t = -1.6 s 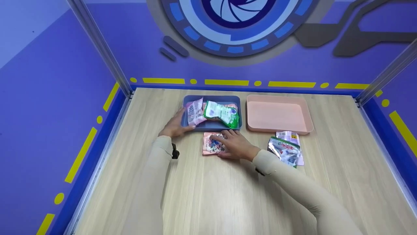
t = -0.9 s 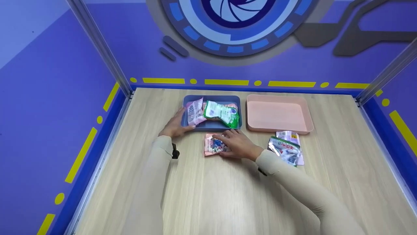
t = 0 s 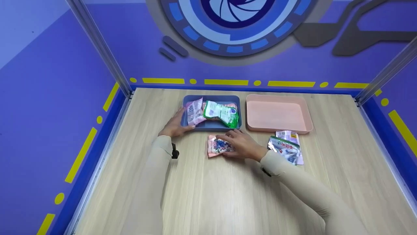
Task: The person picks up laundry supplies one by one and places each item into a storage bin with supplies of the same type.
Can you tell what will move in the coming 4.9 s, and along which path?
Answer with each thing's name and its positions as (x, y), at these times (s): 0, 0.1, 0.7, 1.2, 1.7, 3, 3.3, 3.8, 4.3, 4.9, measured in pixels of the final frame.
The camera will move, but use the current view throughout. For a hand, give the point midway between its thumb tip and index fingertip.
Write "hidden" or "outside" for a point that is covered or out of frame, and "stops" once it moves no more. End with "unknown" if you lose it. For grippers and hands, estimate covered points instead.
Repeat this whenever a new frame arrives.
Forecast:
pink floral laundry packet: (222, 146) (221, 146) (222, 145) (222, 143) (222, 142) (221, 136) (221, 135) (222, 133) (222, 130) (220, 126)
right hand: (222, 148) (222, 148) (223, 147) (223, 146) (223, 144) (223, 138) (223, 138) (223, 135) (223, 133) (221, 128)

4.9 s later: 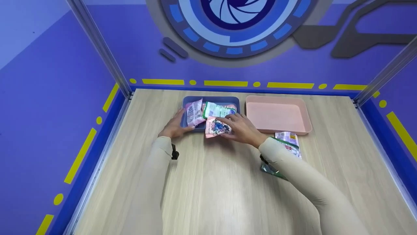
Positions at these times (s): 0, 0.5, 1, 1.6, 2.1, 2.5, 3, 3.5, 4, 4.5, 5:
pink floral laundry packet: (220, 127) (219, 124) (218, 122) (217, 118) stops
right hand: (221, 129) (220, 126) (220, 125) (217, 122) stops

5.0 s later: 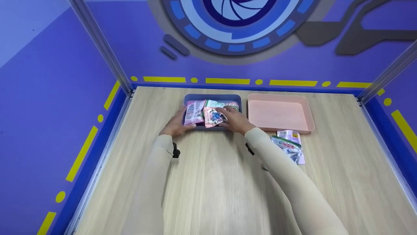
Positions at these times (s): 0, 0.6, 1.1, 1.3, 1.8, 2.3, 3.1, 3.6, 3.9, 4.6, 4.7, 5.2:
green and silver foil pouch: (289, 149) (289, 149) (289, 149) (289, 149) (289, 149) (289, 149) (296, 157) (299, 153) (303, 151) (305, 146) (305, 147) (300, 145)
left hand: (194, 118) (193, 118) (193, 118) (193, 118) (195, 112) (216, 114) (245, 121) (251, 120) stops
right hand: (220, 119) (227, 115) (240, 122) (246, 125) (252, 133) (259, 141) (274, 159) (279, 160) stops

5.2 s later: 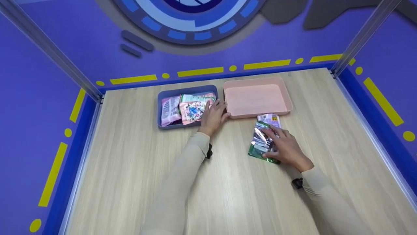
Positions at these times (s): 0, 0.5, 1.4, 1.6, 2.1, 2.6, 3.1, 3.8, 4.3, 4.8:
green and silver foil pouch: (263, 142) (262, 142) (264, 141) (264, 141) (265, 140) (265, 135) (267, 126) (263, 117) (260, 112) (257, 107)

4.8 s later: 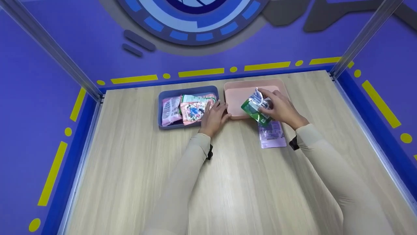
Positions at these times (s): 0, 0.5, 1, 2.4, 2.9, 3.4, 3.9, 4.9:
green and silver foil pouch: (257, 108) (255, 103) (251, 101) (242, 101) (241, 102) stops
right hand: (260, 102) (257, 98) (253, 96) (245, 95) (244, 97) (244, 99) (245, 100) (247, 95)

